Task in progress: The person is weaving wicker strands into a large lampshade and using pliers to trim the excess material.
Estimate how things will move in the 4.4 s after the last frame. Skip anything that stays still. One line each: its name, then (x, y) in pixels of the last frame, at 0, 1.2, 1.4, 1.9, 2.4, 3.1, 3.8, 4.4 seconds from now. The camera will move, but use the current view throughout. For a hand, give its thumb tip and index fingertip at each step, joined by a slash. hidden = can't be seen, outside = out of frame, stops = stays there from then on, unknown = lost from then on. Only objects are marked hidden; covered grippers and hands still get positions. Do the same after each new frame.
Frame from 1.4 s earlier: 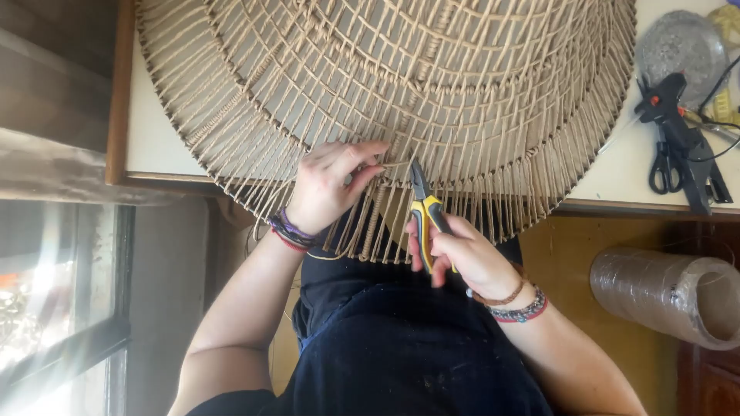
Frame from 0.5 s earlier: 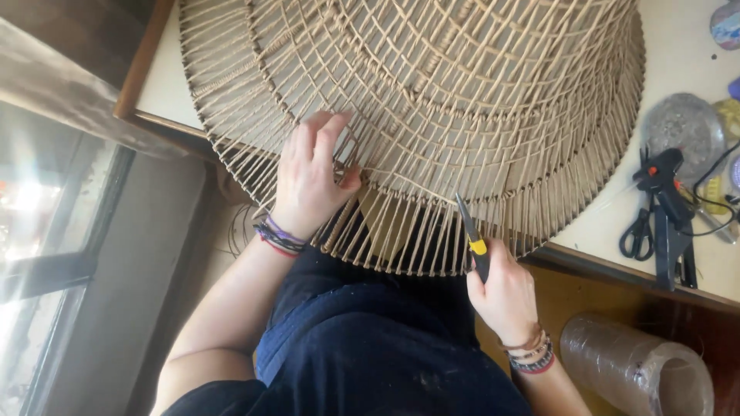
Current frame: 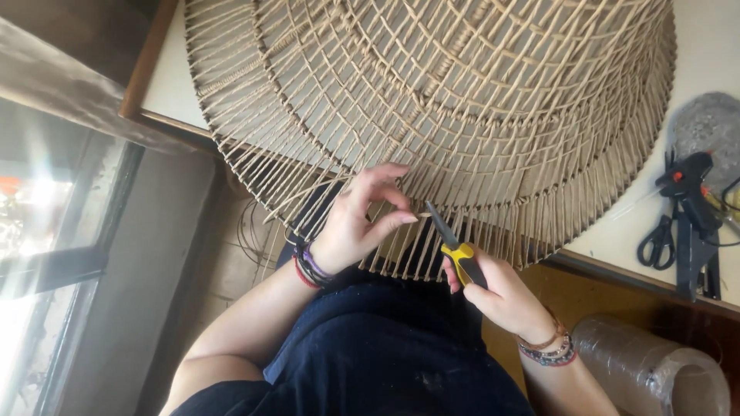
yellow and black pliers: (457, 251) (533, 266) (512, 272) (459, 238) (468, 227) (485, 251) (549, 265) (506, 238)
long wicker strand: (421, 215) (458, 203) (467, 233) (386, 171) (416, 206) (365, 174) (485, 209) (363, 173)
left hand: (415, 218)/(405, 171) (405, 199)/(398, 187) (459, 234)/(462, 188) (415, 205)/(433, 177) (428, 218)/(409, 174) (444, 199)/(450, 164) (453, 212)/(445, 174) (453, 205)/(470, 187)
right hand: (465, 285)/(445, 272) (536, 284)/(544, 267) (511, 291)/(508, 277) (475, 276)/(443, 261) (480, 256)/(487, 237) (499, 288)/(472, 271) (554, 286)/(563, 264) (524, 274)/(499, 261)

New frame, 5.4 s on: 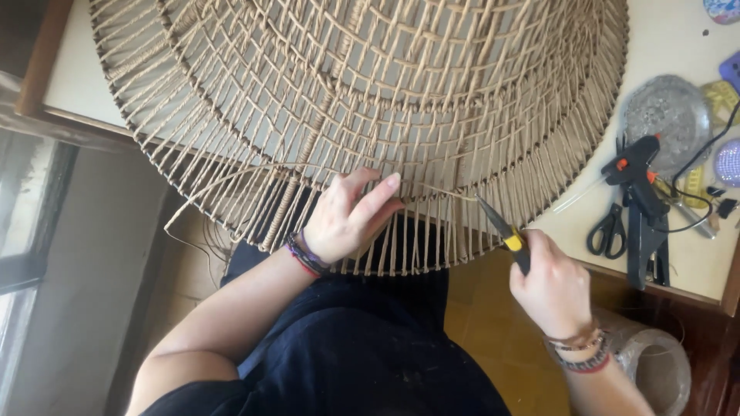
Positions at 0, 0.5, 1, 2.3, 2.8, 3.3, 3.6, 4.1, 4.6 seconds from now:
yellow and black pliers: (511, 239) (499, 207) (423, 207) (381, 194) (507, 245) (336, 219) (228, 154) (278, 165) (285, 171)
long wicker strand: (439, 190) (432, 185) (363, 155) (209, 62) (406, 178) (376, 189) (338, 154) (334, 147) (353, 161)
large woven wicker lampshade: (364, 110) (370, 112) (374, 78) (368, 85) stops
left hand: (395, 200)/(399, 177) (366, 195)/(289, 127) (327, 165)/(282, 78) (342, 158)/(322, 115) (342, 170)/(314, 107) (333, 249)/(354, 181) (242, 160)/(266, 165) (285, 168)/(287, 167) (292, 174)/(288, 171)
right hand: (519, 264)/(524, 241) (501, 224)/(510, 202) (421, 235)/(434, 210) (389, 227)/(379, 228) (516, 268)/(519, 239) (346, 253)/(365, 219) (380, 182)/(393, 174) (362, 159)/(381, 183) (390, 187)/(404, 187)

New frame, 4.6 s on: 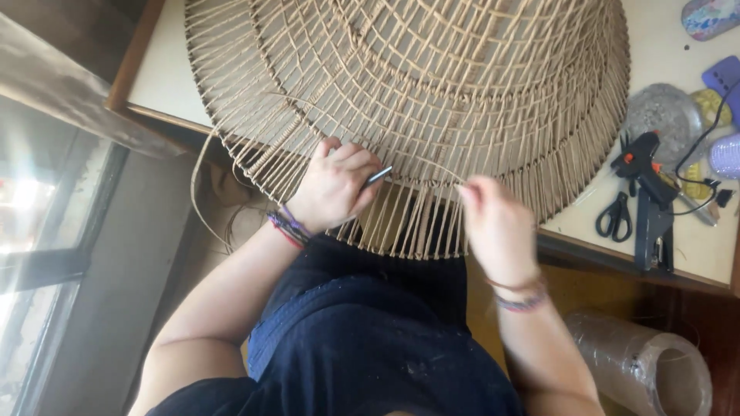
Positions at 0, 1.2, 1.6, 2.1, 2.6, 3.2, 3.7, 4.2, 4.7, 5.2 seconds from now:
yellow and black pliers: (373, 179) (374, 246) (349, 222) (366, 200) (366, 182) (371, 183) (364, 182) stops
long wicker strand: (434, 166) (525, 163) (497, 165) (415, 158) (445, 170) (406, 162) (464, 191) (451, 195) (415, 167) (409, 165)
left hand: (382, 181)/(372, 180) (401, 267)/(430, 245) (384, 216)/(399, 221) (375, 191)/(364, 191) (373, 178)/(374, 167) (384, 176)/(372, 179) stops
right hand: (459, 188)/(469, 187) (574, 205)/(555, 218) (525, 219)/(508, 226) (430, 177)/(438, 178) (497, 198)/(511, 229) (408, 165)/(421, 173) (517, 222)/(527, 230) (500, 231)/(511, 250) (426, 175)/(435, 183) (402, 177)/(418, 171)

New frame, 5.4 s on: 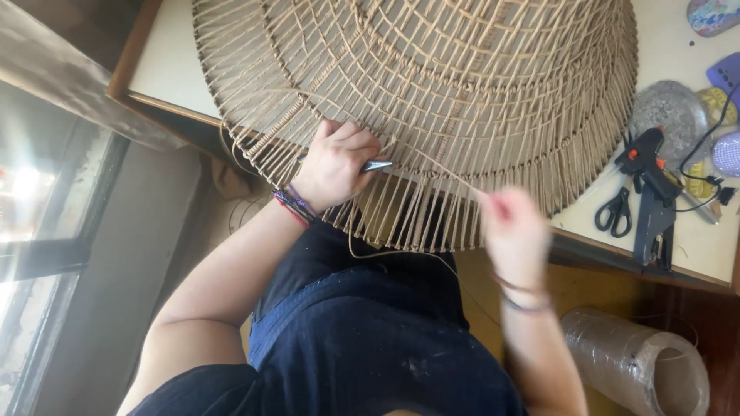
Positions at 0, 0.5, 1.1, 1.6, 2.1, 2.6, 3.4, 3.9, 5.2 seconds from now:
long wicker strand: (445, 171) (414, 149) (416, 150) (436, 168) (424, 163) (521, 195) (393, 298) (464, 177) (439, 169)
right hand: (476, 194)/(488, 202) (415, 157)/(429, 165) (417, 157)/(432, 168) (466, 180)/(454, 164) (430, 208)/(439, 205) (618, 249)/(591, 213) (392, 183)/(403, 186) (514, 224)/(516, 230) (493, 180)/(462, 169)

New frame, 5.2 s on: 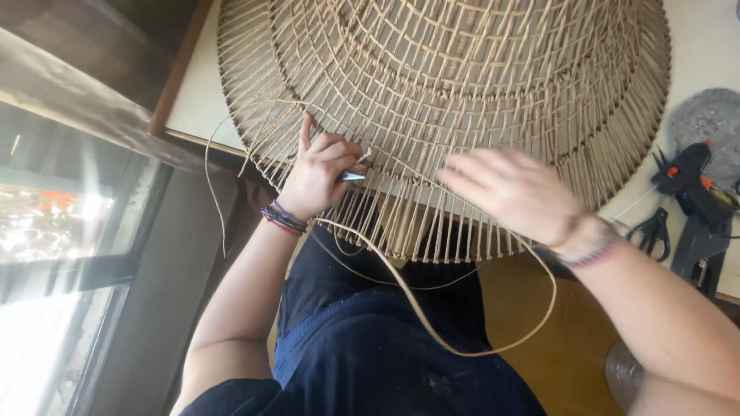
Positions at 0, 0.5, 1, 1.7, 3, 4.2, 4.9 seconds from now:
yellow and black pliers: (347, 177) (348, 176) (346, 177) (346, 177) (346, 178) (342, 180) (329, 178)
long wicker strand: (422, 177) (414, 168) (410, 164) (476, 196) (448, 195) (436, 121) (419, 154)
left hand: (366, 167)/(356, 168) (366, 164)/(356, 167) (363, 165)/(355, 168) (360, 166)/(362, 157) (364, 167)/(360, 164) (356, 171)/(349, 172) (347, 162)/(337, 165)
right hand: (474, 189)/(440, 176) (432, 203)/(432, 203) (458, 179)/(428, 168) (547, 249)/(562, 260) (511, 161)/(484, 150) (449, 165)/(436, 160) (428, 188)/(424, 175)

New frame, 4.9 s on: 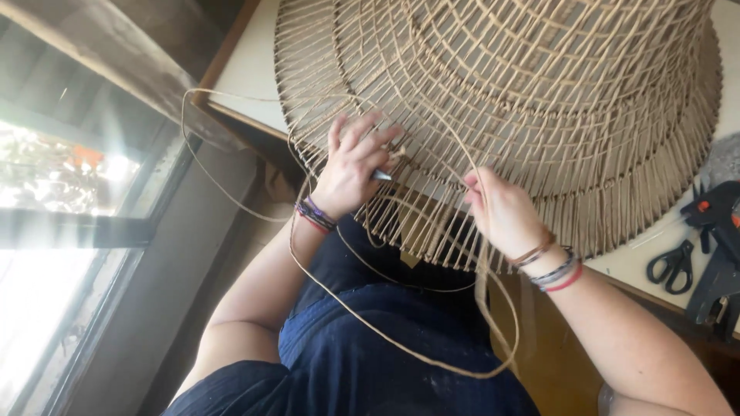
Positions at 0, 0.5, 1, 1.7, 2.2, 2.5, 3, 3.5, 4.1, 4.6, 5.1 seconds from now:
yellow and black pliers: (378, 174) (374, 185) (384, 193) (384, 155) (398, 188) (399, 183) (404, 182) (405, 182) (409, 177) stops
long wicker strand: (468, 162) (462, 203) (488, 251) (444, 168) (441, 170) (495, 193) (486, 198) (492, 198) (488, 196) (472, 185) (463, 180)
left hand: (399, 161)/(387, 162) (391, 172)/(381, 177) (399, 189)/(399, 191) (414, 156)/(411, 168) (416, 181)/(409, 178) (417, 171)/(410, 170) (416, 173)/(409, 174) (417, 175)/(410, 174) (420, 170)/(411, 170) stops
right hand: (469, 196)/(466, 183) (490, 248)/(460, 246) (525, 257)/(529, 254) (448, 182)/(459, 181) (443, 172)/(458, 183) (565, 234)/(571, 265) (531, 240)/(530, 251) (545, 238)/(550, 241) (537, 244)/(545, 258) (500, 212)/(504, 222) (484, 198)/(491, 209)

